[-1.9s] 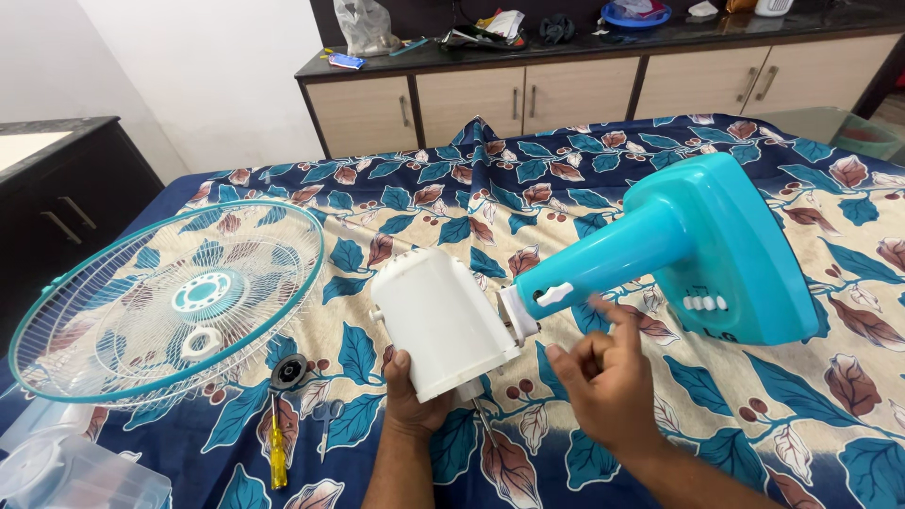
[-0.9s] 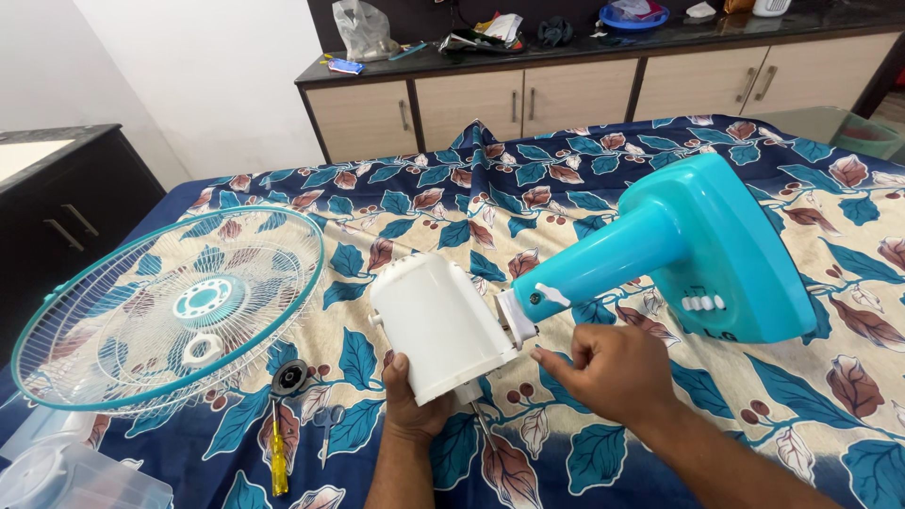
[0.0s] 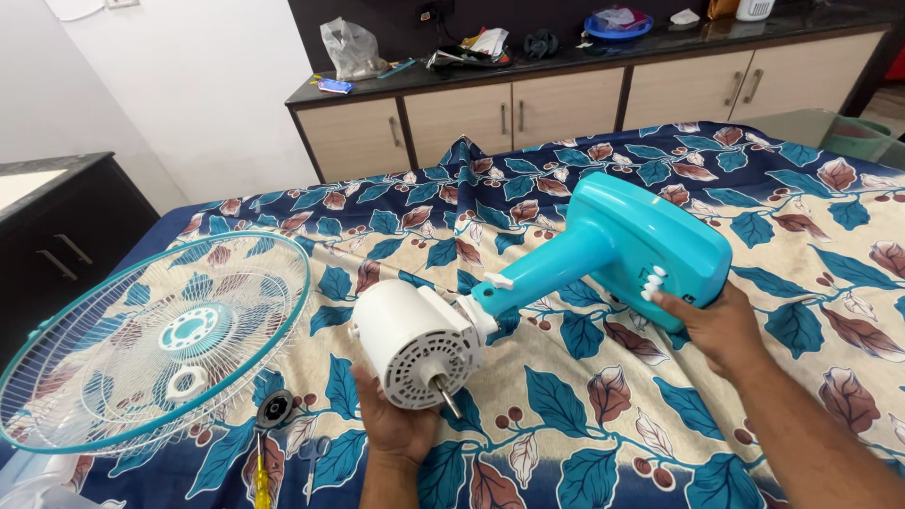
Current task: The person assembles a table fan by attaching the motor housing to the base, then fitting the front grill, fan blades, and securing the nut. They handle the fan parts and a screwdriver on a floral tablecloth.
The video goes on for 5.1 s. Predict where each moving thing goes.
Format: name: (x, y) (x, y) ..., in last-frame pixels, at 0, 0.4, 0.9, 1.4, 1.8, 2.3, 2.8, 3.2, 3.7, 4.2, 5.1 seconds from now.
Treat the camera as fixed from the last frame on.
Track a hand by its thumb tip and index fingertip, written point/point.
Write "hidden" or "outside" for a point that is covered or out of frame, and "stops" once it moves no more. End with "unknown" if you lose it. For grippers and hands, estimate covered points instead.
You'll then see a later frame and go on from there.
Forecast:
teal fan stand with white motor: (554, 264) (568, 282) (580, 273) (575, 271) (584, 269) stops
black round cap: (274, 409) (274, 409) (274, 409) (274, 409) (274, 409) (274, 409) (274, 409) (286, 404) (317, 389) stops
yellow screwdriver: (262, 478) (262, 478) (262, 478) (262, 478) (262, 478) (262, 478) (262, 478) (249, 473) (262, 474) (249, 462) (248, 460)
left hand: (350, 369)/(406, 335) (406, 364)/(409, 341) (419, 331)/(423, 322) (416, 353)/(410, 332) (394, 383)/(383, 364) (275, 465)/(258, 449) (253, 499)/(235, 479) (242, 490)/(233, 471) (272, 465)/(270, 453) (261, 440)/(266, 445) (283, 450)/(276, 446)
right hand: (657, 299)/(672, 278) (682, 328)/(716, 315) (691, 328)/(730, 312) (684, 329)/(766, 312) (606, 375)/(638, 350) (380, 504)/(372, 479) (294, 460)/(275, 400) (298, 432)/(295, 404) (314, 404)/(320, 393) (308, 409)/(315, 405) (323, 463)/(328, 452)

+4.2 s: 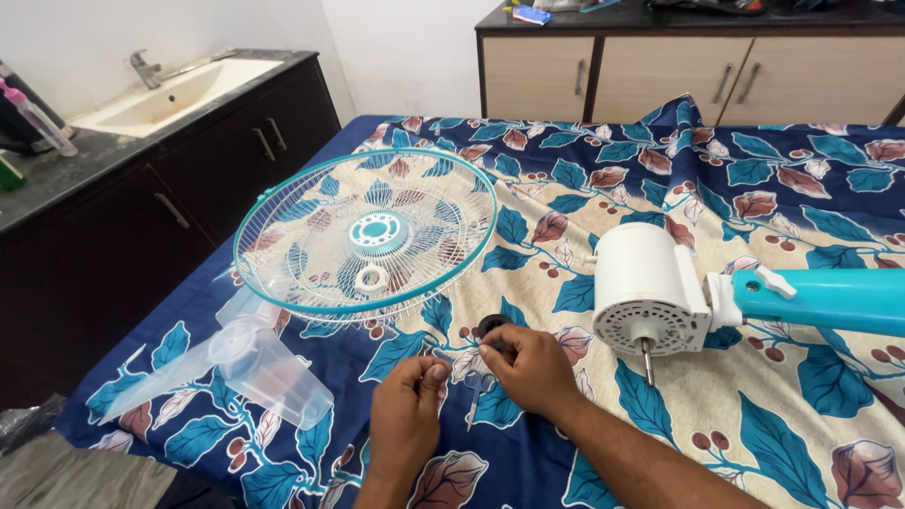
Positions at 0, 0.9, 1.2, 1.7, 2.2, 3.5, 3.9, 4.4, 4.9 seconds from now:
teal fan stand with white motor: (813, 298) (813, 298) (813, 298) (813, 298) (813, 298) outside (900, 261) (879, 235) (844, 239)
translucent fan blades: (238, 344) (238, 344) (238, 344) (219, 353) (124, 362) (880, 294) (864, 264) outside (752, 242)
yellow screwdriver: (423, 379) (422, 376) (416, 391) (421, 402) stops
left hand: (444, 364)/(444, 370) (459, 381)/(450, 374) (446, 379)/(431, 370) (298, 387)/(232, 376) (260, 438)/(184, 432) (669, 290)/(667, 317) (666, 230)/(671, 247) (681, 244)/(640, 195) (599, 244)/(627, 247)
right hand: (483, 349)/(487, 347) (496, 409)/(499, 400) (497, 433)/(504, 421) (495, 426)/(504, 413) (498, 428)/(502, 407) (836, 395)/(811, 366) (804, 352)/(783, 329) (809, 295)/(798, 276) (698, 338)/(683, 319)

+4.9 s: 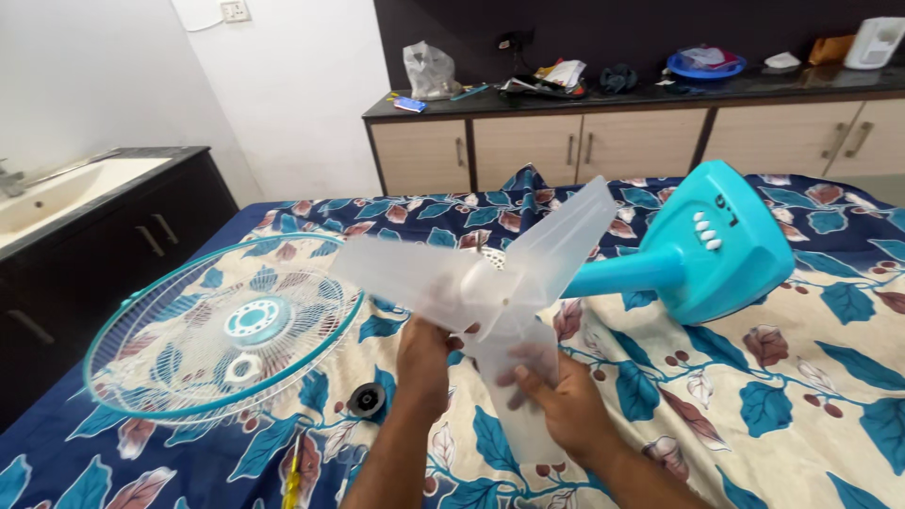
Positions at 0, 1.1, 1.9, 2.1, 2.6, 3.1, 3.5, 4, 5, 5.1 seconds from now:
teal-rimmed fan grill: (240, 320) (240, 320) (239, 322) (253, 317) (232, 264) (281, 218) (294, 240) (250, 289) (323, 330) (343, 324)
white wire grill with teal center: (262, 327) (262, 327) (262, 327) (262, 327) (262, 327) (209, 307) (137, 356) (248, 326) stops
translucent fan blades: (501, 294) outside outside outside outside stops
white plastic ring nut: (243, 368) (243, 368) (243, 368) (243, 368) (243, 368) (243, 368) (243, 368) (243, 368) (383, 411) (395, 409)
left hand: (433, 304)/(460, 303) outside outside outside (212, 400)/(227, 409) (174, 412)/(183, 410) (119, 458)/(127, 463) (221, 426)/(230, 412) (382, 448)/(371, 395) (395, 444)/(380, 394)
right hand: (518, 372)/(510, 358) (229, 503)/(246, 476) (310, 336)/(325, 347) (331, 317)/(339, 326) (357, 296)/(356, 298) (383, 262)/(386, 268) (383, 303)/(383, 301) (385, 330)/(384, 330) (479, 377)/(468, 363) (503, 376)/(496, 365)

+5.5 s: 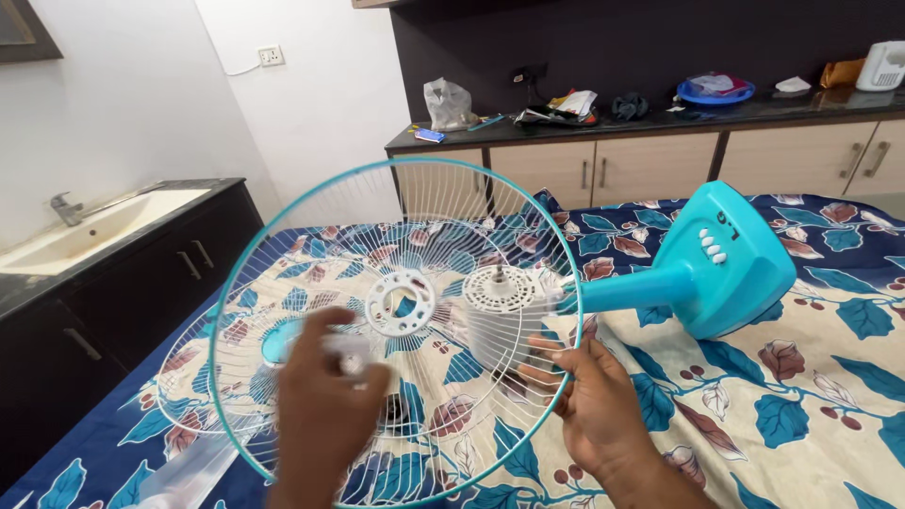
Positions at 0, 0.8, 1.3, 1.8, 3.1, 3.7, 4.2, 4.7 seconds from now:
teal-rimmed fan grill: (400, 305) (500, 257) (517, 262) (510, 265) (503, 265) (501, 267) (506, 268) (504, 274)
white plastic ring nut: (349, 361) (374, 368) hidden hidden (357, 380) (345, 344) (332, 358) (343, 374)
left hand: (378, 372)/(353, 327) (368, 326)/(379, 343) (383, 325)/(402, 328) (361, 332)/(385, 335) (386, 343)/(395, 346) (337, 317)/(359, 322) (355, 317)/(361, 334) (366, 324)/(375, 336)
right hand: (564, 355)/(555, 343) (636, 303)/(620, 308) (654, 331)/(635, 319) (698, 300)/(613, 304) (670, 286)/(608, 281) (587, 354)/(606, 325) (625, 327)/(608, 308) (643, 317)/(619, 307)

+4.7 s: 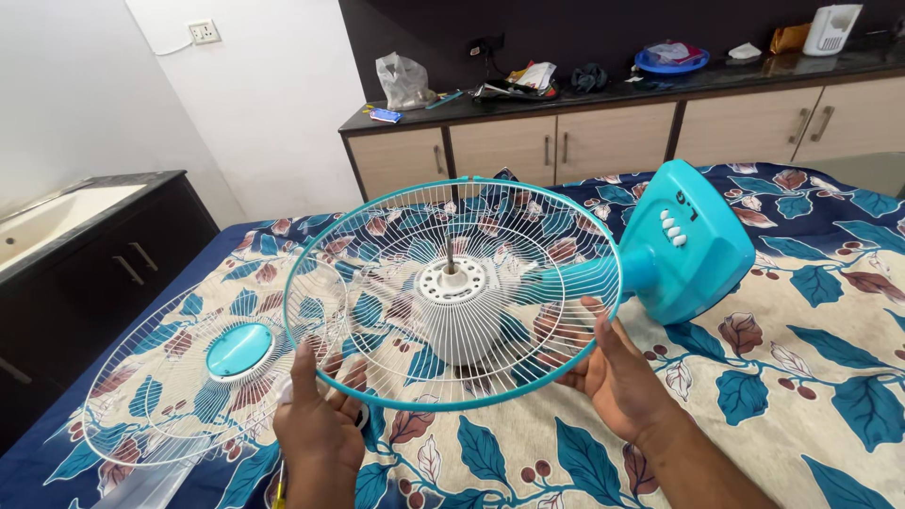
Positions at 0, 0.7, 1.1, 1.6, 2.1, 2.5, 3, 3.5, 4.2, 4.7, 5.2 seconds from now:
teal fan stand with white motor: (580, 280) (580, 280) (580, 280) (580, 280) (580, 280) (605, 301) (616, 324) (609, 315) (609, 286) (616, 281) (612, 295)
teal-rimmed fan grill: (451, 281) (456, 298) (456, 298) (456, 298) (456, 306) (469, 353) (476, 387) (478, 366) (466, 296) (465, 297) (469, 320)
white plastic ring nut: (287, 394) (497, 487) outside (588, 355) (579, 389) (552, 450) (557, 434) (546, 395) (509, 311) (520, 306) hidden
left hand: (301, 345)/(317, 354) (457, 456)/(474, 474) (520, 464)/(506, 491) (468, 427)/(437, 392) (492, 481)/(450, 438) (493, 469)/(445, 369) (482, 442)/(471, 376) (463, 362)/(472, 353) (471, 286)/(458, 268) (477, 334)/(458, 278) (473, 312)/(461, 306)
right hand: (606, 316)/(582, 300) outside/(499, 473) outside/(531, 487) (578, 393)/(585, 334) (566, 424)/(572, 364) (539, 487)/(544, 428) (550, 460)/(544, 421) (516, 406)/(548, 395) (496, 348)/(501, 274) (521, 343)/(503, 268) (481, 379)/(488, 333)

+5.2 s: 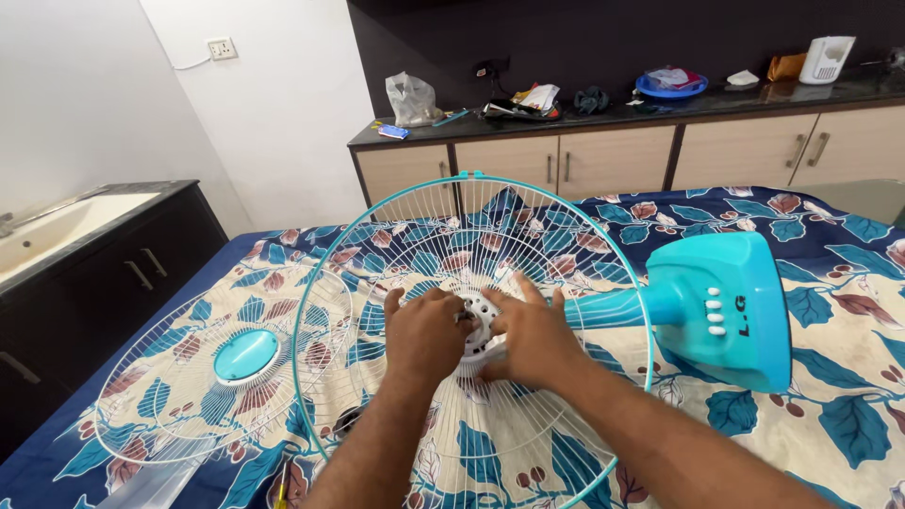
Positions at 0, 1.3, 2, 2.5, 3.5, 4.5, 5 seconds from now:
white plastic ring nut: hidden (489, 323) (478, 315) (473, 317) (471, 314) (475, 339) (481, 340)
left hand: (475, 319)/(464, 313) (467, 328)/(462, 305) (490, 369)/(452, 280) (489, 368)/(451, 281) (328, 391)/(324, 368) (314, 404)/(313, 371) (319, 402)/(319, 371)
right hand: (481, 385)/(489, 341) (467, 355)/(487, 307) (474, 343)/(480, 299) (461, 347)/(483, 305) (460, 347)/(462, 286) (466, 372)/(489, 330) (474, 369)/(496, 320)

